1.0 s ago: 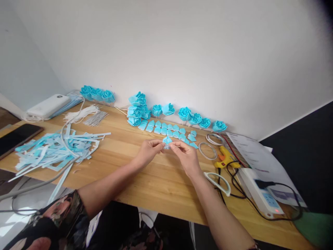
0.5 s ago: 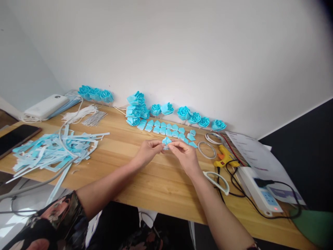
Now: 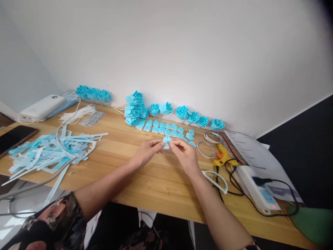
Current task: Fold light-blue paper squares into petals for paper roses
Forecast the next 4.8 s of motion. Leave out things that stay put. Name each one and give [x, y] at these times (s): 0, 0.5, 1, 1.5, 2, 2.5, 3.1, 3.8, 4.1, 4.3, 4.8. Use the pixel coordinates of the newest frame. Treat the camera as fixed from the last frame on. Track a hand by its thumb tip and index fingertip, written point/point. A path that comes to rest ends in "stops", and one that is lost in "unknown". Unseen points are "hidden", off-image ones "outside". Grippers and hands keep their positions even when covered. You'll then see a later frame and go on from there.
left hand: [166, 143]/[166, 147] [164, 142]/[163, 149] [164, 142]/[162, 150] [165, 143]/[163, 148] [165, 144]/[162, 147] [164, 146]/[162, 149] [166, 145]/[163, 149] [162, 147]/[161, 152] [162, 146]/[161, 149] [163, 143]/[161, 148] [162, 146]/[164, 147]
right hand: [171, 144]/[168, 145] [170, 144]/[168, 145] [170, 144]/[169, 144] [170, 144]/[168, 145] [171, 143]/[169, 139] [170, 146]/[170, 152] [169, 146]/[169, 150] [168, 148]/[166, 152] [168, 148]/[165, 149] [168, 148]/[165, 150] [168, 146]/[168, 150]

